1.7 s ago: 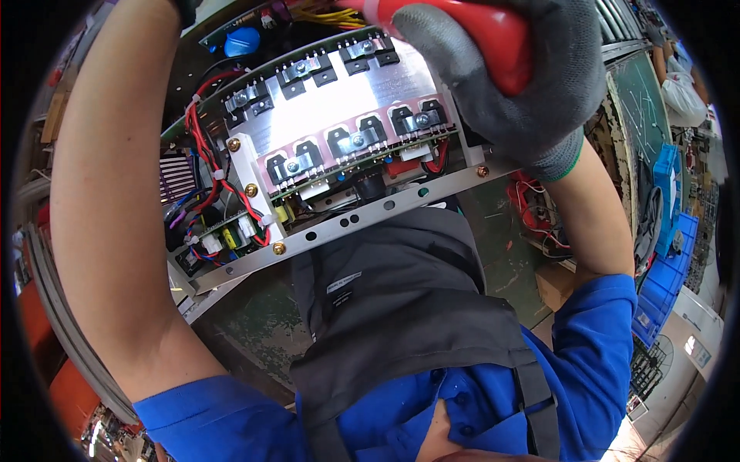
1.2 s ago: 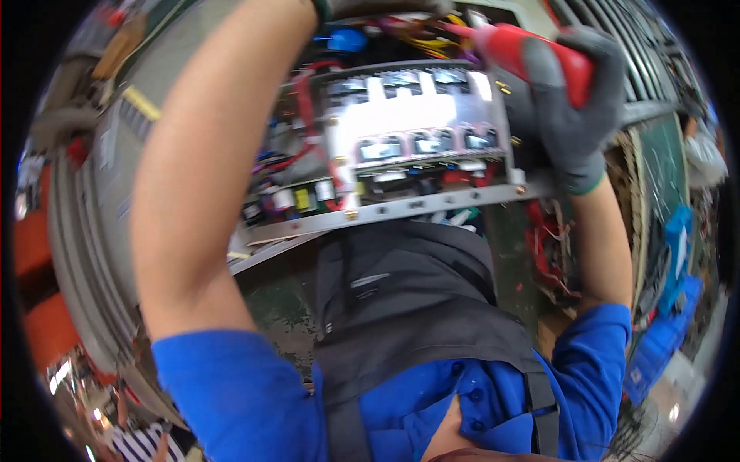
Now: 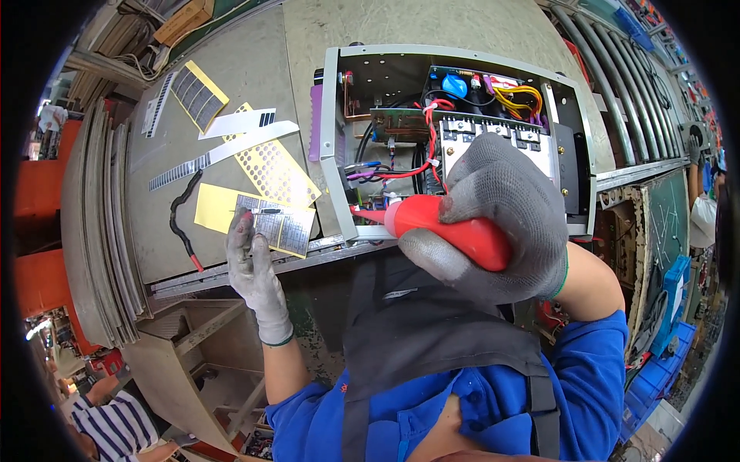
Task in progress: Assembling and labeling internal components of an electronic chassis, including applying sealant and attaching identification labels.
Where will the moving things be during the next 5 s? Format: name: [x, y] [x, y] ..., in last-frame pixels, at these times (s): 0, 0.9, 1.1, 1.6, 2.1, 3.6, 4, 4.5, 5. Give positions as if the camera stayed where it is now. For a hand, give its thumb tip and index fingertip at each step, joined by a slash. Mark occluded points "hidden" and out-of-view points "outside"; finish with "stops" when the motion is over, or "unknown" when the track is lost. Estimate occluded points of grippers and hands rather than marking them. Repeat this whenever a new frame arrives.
red sealant squeeze bottle: [445, 226] [509, 191] [517, 207] [560, 199] [558, 206] [636, 262] [640, 240] [634, 232] [672, 126]
open metal electronic chassis: [453, 141] [453, 141] [453, 141] [469, 144] [475, 147] [568, 172] [563, 149] [521, 48] [575, 52]
small dark tweezers: [264, 211] [266, 209] [260, 209] [245, 210] stops
left hand: [254, 239]/[244, 216] [268, 235]/[254, 209] [315, 225]/[291, 188] [386, 215]/[387, 191] [404, 212]/[412, 181] [518, 256]/[546, 200] [507, 216]/[527, 206] outside [541, 32]/outside
right hand: [414, 242]/[448, 214] [486, 188]/[525, 168] [489, 204]/[531, 184] [565, 183]/[588, 173] [548, 192]/[572, 181] [647, 261]/[656, 256] [664, 242]/[657, 232] [656, 238]/[651, 228] [670, 124]/[685, 130]

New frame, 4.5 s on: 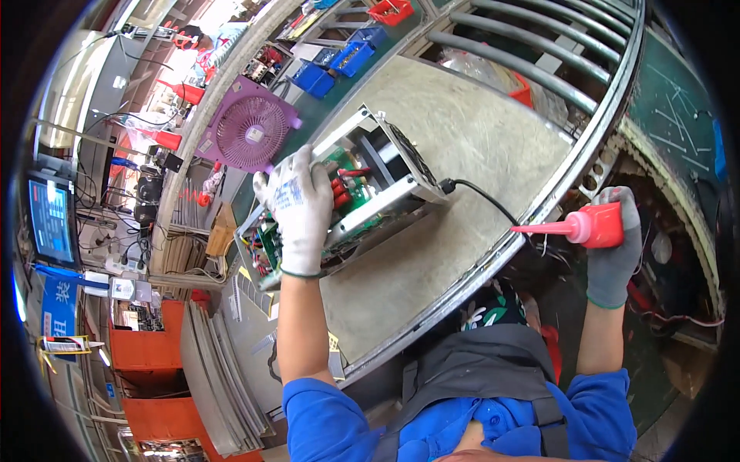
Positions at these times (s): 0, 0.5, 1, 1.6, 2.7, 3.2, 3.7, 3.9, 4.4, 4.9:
red sealant squeeze bottle: [592, 226] [437, 134] [413, 168] [415, 172] [426, 125] [286, 268] [257, 296] [241, 263] [321, 202] [348, 75]
open metal electronic chassis: [345, 202] [325, 194] [330, 191] [324, 196] [329, 195] [285, 239] [279, 244] [285, 239] [321, 200] [324, 210]
left hand: [314, 167]/[308, 150] [329, 192]/[307, 165] [332, 212]/[309, 177] [327, 168]/[305, 145] [271, 188]/[259, 176] [268, 233]/[250, 217] [272, 237]/[251, 219] [267, 229]/[249, 212] [269, 184]/[274, 161] [227, 195]/[259, 185]
right hand: [628, 202]/[616, 195] [442, 127]/[459, 101] [393, 184]/[409, 157] [408, 172]/[423, 151] [442, 88]/[439, 76] [298, 269]/[277, 254] [262, 292]/[242, 291] [238, 275]/[234, 257] [322, 195]/[312, 172] [353, 77]/[369, 53]

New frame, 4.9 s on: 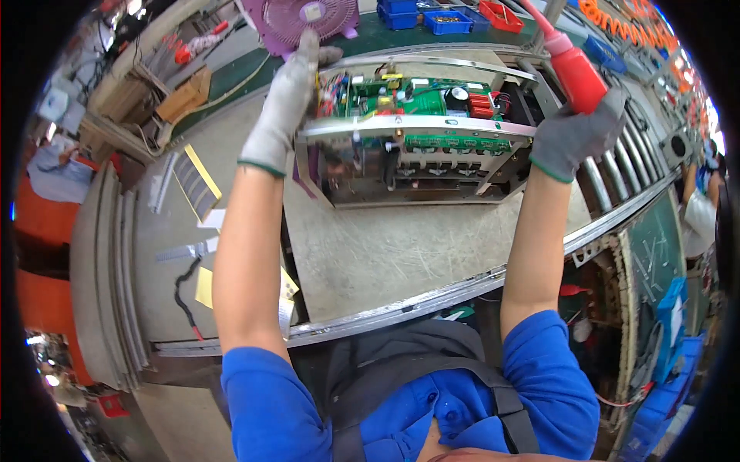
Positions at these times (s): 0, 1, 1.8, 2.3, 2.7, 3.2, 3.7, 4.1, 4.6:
red sealant squeeze bottle: [575, 74] [560, 264] [556, 234] [531, 251] [544, 271] [540, 252] [518, 256] [501, 269] [528, 265]
open metal electronic chassis: [416, 133] [449, 184] [449, 185] [430, 189] [432, 191] [434, 191] [434, 194] [445, 184] [459, 142]
left hand: [308, 31]/[336, 53] [425, 96]/[436, 68] [414, 90]/[416, 62] [416, 93]/[422, 62] [416, 94]/[424, 64] [412, 89]/[420, 61] [424, 101]/[431, 68] [426, 100]/[440, 68] [386, 53]/[360, 55]
right hand: [581, 81]/[606, 87] [547, 236]/[584, 253] [594, 209]/[595, 211] [543, 237]/[563, 238] [566, 281]/[578, 264] [545, 232]/[567, 235] [518, 240]/[555, 243] [472, 255]/[521, 267] [524, 257]/[548, 250]

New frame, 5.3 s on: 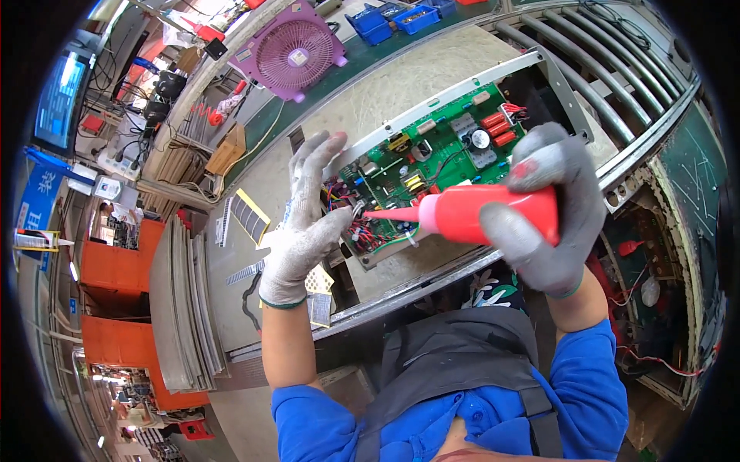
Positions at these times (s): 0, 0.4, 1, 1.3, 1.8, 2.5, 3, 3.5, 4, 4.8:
red sealant squeeze bottle: [488, 215] [421, 237] [435, 218] [364, 169] [442, 236] [519, 174] [401, 142] [367, 122] [393, 105] [391, 112]
open metal electronic chassis: [445, 162] [440, 163] [447, 163] [475, 151] [452, 155] [417, 149] [408, 112] [397, 100] [400, 95] [404, 101]
left hand: [349, 216]/[340, 141] [353, 220]/[345, 139] [357, 220]/[347, 137] [357, 211]/[334, 145] [348, 208]/[334, 123] [353, 133]/[349, 113] [320, 51]/[326, 63] [330, 53]/[335, 49] [321, 56]/[331, 56] [298, 61]/[317, 69]
right hand: [488, 213]/[521, 184] [405, 247]/[423, 238] [398, 206]/[427, 198] [358, 187]/[360, 156] [404, 242]/[428, 212] [547, 160]/[547, 139] [403, 136]/[412, 120] [368, 116]/[365, 105] [382, 99]/[394, 92] [370, 108]/[388, 102]

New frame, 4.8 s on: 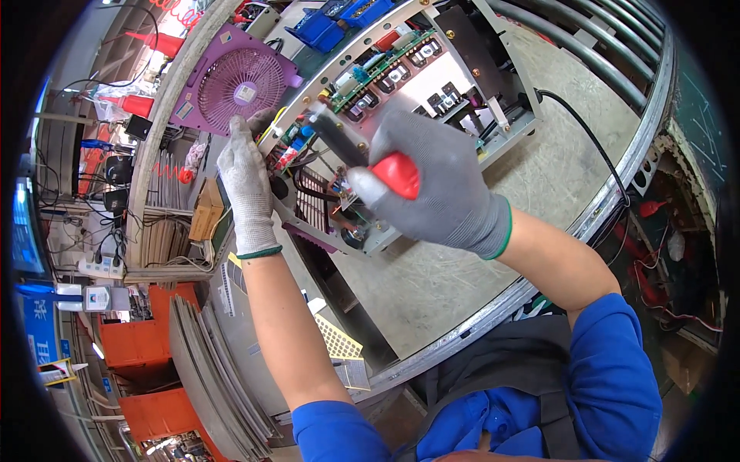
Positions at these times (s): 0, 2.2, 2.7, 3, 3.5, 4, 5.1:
red sealant squeeze bottle: [393, 176] [385, 193] [393, 210] [400, 202] [428, 198] [543, 191] [246, 320]
open metal electronic chassis: [393, 127] [414, 74] [413, 81] [415, 90] [420, 104] [404, 139] [405, 176]
left hand: [235, 116]/[266, 115] [251, 99]/[267, 87] [251, 96]/[265, 85] [240, 90]/[264, 84] [266, 89]/[262, 74] [259, 146]/[268, 131] [249, 311]/[242, 318]
right hand: [359, 176]/[385, 161] [371, 187]/[373, 183] [378, 198]/[380, 198] [383, 193]/[390, 189] [407, 185]/[420, 182] [566, 146]/[549, 142] [659, 221]/[654, 214]

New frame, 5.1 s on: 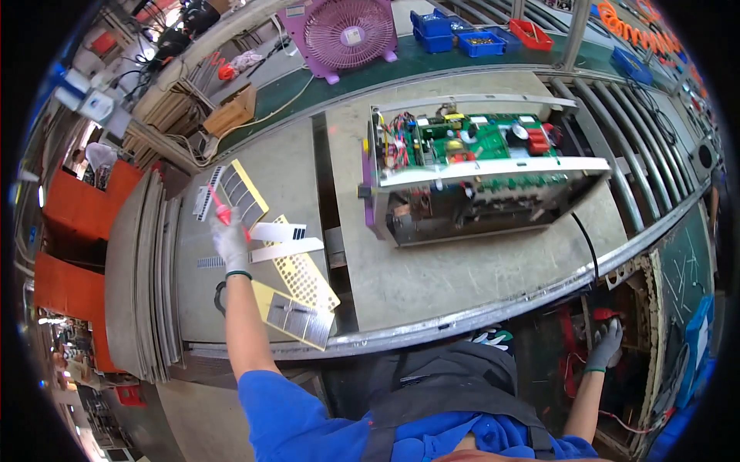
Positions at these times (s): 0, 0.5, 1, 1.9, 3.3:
red sealant squeeze bottle: [225, 216] [198, 268] [192, 320] [207, 316] hidden
left hand: [236, 209]/[220, 213] [211, 257]/[210, 256] [199, 318]/[184, 320] [213, 311]/[199, 317] [245, 229]/[231, 218]
right hand: [614, 322]/[612, 318] [589, 302]/[575, 299] [571, 302]/[564, 315] [554, 341]/[558, 345] [534, 335]/[541, 338]

